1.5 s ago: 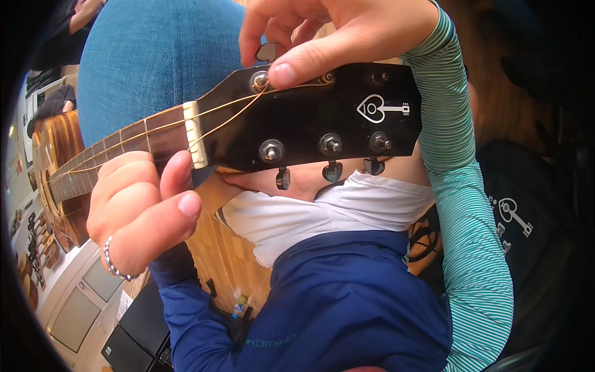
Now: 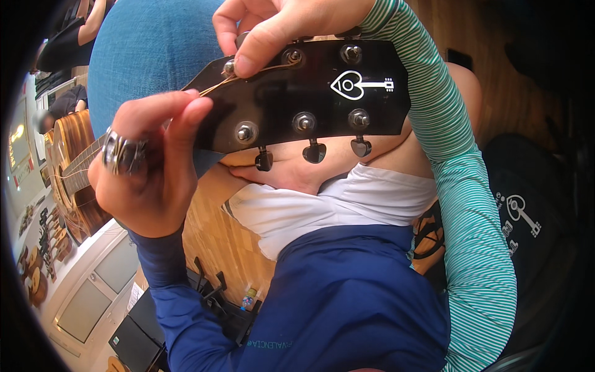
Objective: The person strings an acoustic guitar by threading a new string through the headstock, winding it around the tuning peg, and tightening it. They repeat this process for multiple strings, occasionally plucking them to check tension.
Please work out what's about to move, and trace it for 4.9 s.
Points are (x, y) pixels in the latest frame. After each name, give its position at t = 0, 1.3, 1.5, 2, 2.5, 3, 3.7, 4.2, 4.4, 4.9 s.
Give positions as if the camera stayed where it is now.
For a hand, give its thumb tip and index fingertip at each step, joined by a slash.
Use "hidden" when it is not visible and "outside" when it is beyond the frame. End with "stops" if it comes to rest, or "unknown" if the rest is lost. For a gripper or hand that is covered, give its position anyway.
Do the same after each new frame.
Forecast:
wooden acoustic guitar: (82, 169) (83, 162) (81, 174) (82, 171) (64, 167) (73, 159) (77, 159) (77, 158) (76, 157) (81, 154)
bronze guitar string: (205, 92) (129, 150) (122, 148) (123, 144) (99, 158) (101, 156) (100, 158) (101, 156) stops
left hand: (194, 97)/(183, 86) (230, 132)/(226, 114) (229, 109)/(229, 84) (233, 108)/(235, 87) (188, 94)/(188, 117) (189, 100)/(175, 129) (186, 99)/(178, 129) (181, 101)/(173, 135) (179, 100)/(172, 135) (174, 103)/(155, 135)
right hand: (233, 78)/(238, 64) (251, 53)/(256, 54) (269, 36)/(279, 34) (281, 43)/(272, 38) (240, 47)/(225, 48) (229, 61)/(247, 60) (247, 71)/(242, 62) (238, 62)/(246, 63) (258, 47)/(235, 59) (264, 43)/(240, 51)

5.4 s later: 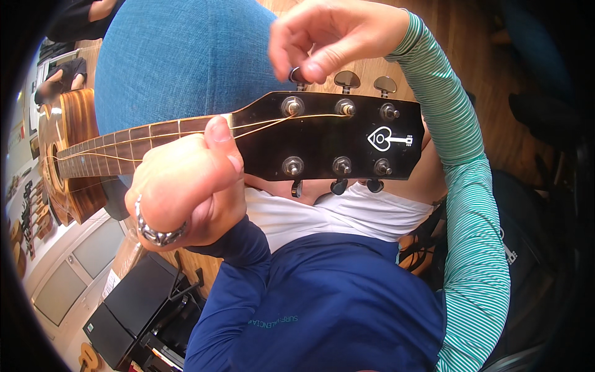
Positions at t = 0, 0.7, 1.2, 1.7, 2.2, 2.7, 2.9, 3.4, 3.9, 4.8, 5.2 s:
wooden acoustic guitar: (102, 155) (105, 155) (106, 153) (106, 154) (105, 157) (110, 156) (107, 156) (101, 157) (95, 162) (76, 160) (58, 180)
bronze guitar string: (136, 161) (136, 160) (138, 158) (132, 159) (125, 160) (128, 159) (126, 160) (116, 161) (109, 163) (119, 161) (129, 163)
left hand: (225, 115)/(216, 156) (228, 117)/(204, 159) (228, 113)/(198, 161) (223, 108)/(183, 159) (224, 109)/(181, 158) (220, 108)/(177, 157) (219, 110)/(175, 158) (221, 107)/(182, 159) (221, 110)/(184, 158) (220, 113)/(191, 147) (238, 113)/(237, 118)
right hand: (312, 81)/(290, 83) (319, 80)/(290, 81) (319, 80)/(286, 77) (306, 81)/(288, 84) (298, 77)/(273, 86) (301, 76)/(282, 92) (291, 88)/(297, 95) (303, 84)/(297, 83) (306, 74)/(284, 77) (298, 88)/(297, 91) (323, 42)/(328, 56)

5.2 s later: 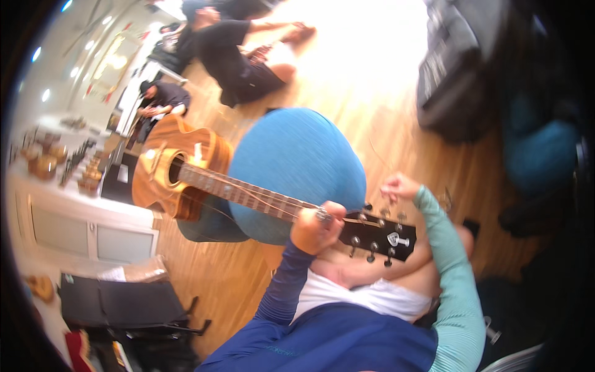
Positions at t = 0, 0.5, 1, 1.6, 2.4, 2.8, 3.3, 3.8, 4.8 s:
wooden acoustic guitar: (223, 187) (212, 181) (237, 154) (241, 146) (234, 153) (223, 163) (226, 169) (218, 157) (227, 181)
bronze guitar string: (279, 210) (275, 196) (291, 186) (305, 177) (308, 170) (295, 180) (298, 199) (320, 184) (303, 187)
round blue ottoman: (297, 167) (297, 167) (297, 167) (297, 167) (297, 167) (311, 168) (327, 166) (310, 175) (310, 175)
left hand: (341, 213)/(341, 215) (362, 209)/(363, 208) (369, 211)/(371, 206) (378, 212)/(381, 203) (372, 194)/(373, 191) (364, 203)/(365, 197) (361, 230)/(362, 230) (375, 233)/(379, 234) (376, 206)/(378, 201)
right hand: (385, 184)/(386, 193) (385, 203)/(384, 209) (406, 194)/(403, 197) (444, 205)/(429, 198) (383, 103)/(383, 97) (301, 108)/(312, 103) (329, 102)/(334, 93) (240, 185)/(240, 154) (325, 138)/(313, 117)

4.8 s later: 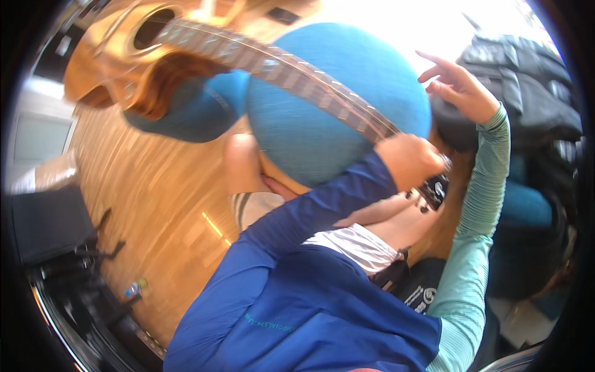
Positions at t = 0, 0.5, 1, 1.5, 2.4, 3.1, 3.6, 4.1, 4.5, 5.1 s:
wooden acoustic guitar: (237, 52) (345, 86) (385, 106) (398, 125) (258, 63) (343, 89) (407, 119) (416, 124) (430, 131) (434, 134)
bronze guitar string: (344, 107) (381, 128) (410, 130) (419, 153) (367, 125) (398, 138) (434, 145) (437, 169) stops
left hand: (428, 170)/(430, 166) (409, 156)/(420, 153) (414, 155)/(422, 146) (420, 171)/(428, 176) (435, 164)/(446, 160) (431, 157)/(440, 160) (432, 159)/(439, 156) (432, 156)/(442, 154) stops
right hand: (431, 85)/(417, 55) (425, 150)/(415, 145) (415, 158)/(408, 143) (419, 163)/(412, 161) (431, 143)/(423, 140) (427, 145)/(422, 138) (421, 152)/(411, 144) (423, 151)/(412, 148) (433, 152)/(423, 147) (438, 156)/(426, 151)

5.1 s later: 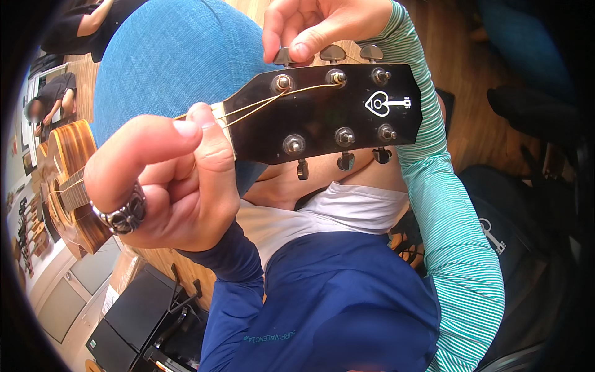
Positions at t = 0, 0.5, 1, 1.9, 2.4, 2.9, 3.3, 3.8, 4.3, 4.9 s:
bronze guitar string: (232, 122) (232, 124) (229, 126) (233, 123) (237, 132) (237, 140) (238, 144) (234, 141) (231, 141) (230, 143)
left hand: (204, 112)/(151, 123) (202, 107)/(144, 119) (203, 111)/(147, 122) (206, 108)/(147, 119) (207, 119)/(149, 141) (222, 125)/(165, 168) (221, 129)/(166, 178) (207, 126)/(149, 171) (201, 129)/(141, 164) (206, 129)/(141, 166)
right hand: (286, 49)/(273, 58) (284, 51)/(271, 57) (279, 55)/(260, 63) (270, 59)/(264, 64) (292, 57)/(271, 60) (284, 54)/(269, 58) (269, 69)/(257, 70) (257, 62)/(259, 68) (267, 64)/(266, 65) (273, 62)/(273, 68)

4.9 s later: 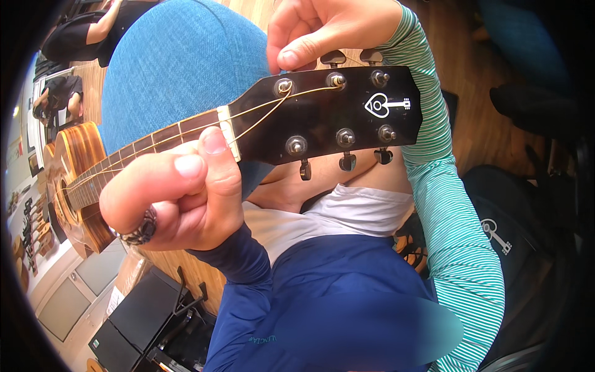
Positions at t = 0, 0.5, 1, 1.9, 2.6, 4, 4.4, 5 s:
wooden acoustic guitar: (93, 181) (92, 179) (97, 179) (100, 179) (85, 197) (83, 186) (87, 187) (89, 185)
bronze guitar string: (234, 139) (233, 139) (235, 139) (233, 149) (126, 181) (236, 148) (226, 154) (222, 161)
left hand: (212, 126)/(149, 159) (222, 129)/(167, 168) (208, 127)/(142, 161) (203, 134)/(140, 181) (208, 174)/(204, 181) (213, 134)/(166, 183) (194, 136)/(146, 194) (195, 151)/(143, 207)
right hand: (276, 64)/(276, 70) (307, 63)/(272, 64) (269, 68)/(261, 75) (310, 71)/(270, 69) (303, 78)/(293, 82) (303, 79)/(281, 79) (285, 77)/(270, 73) (302, 77)/(281, 84)

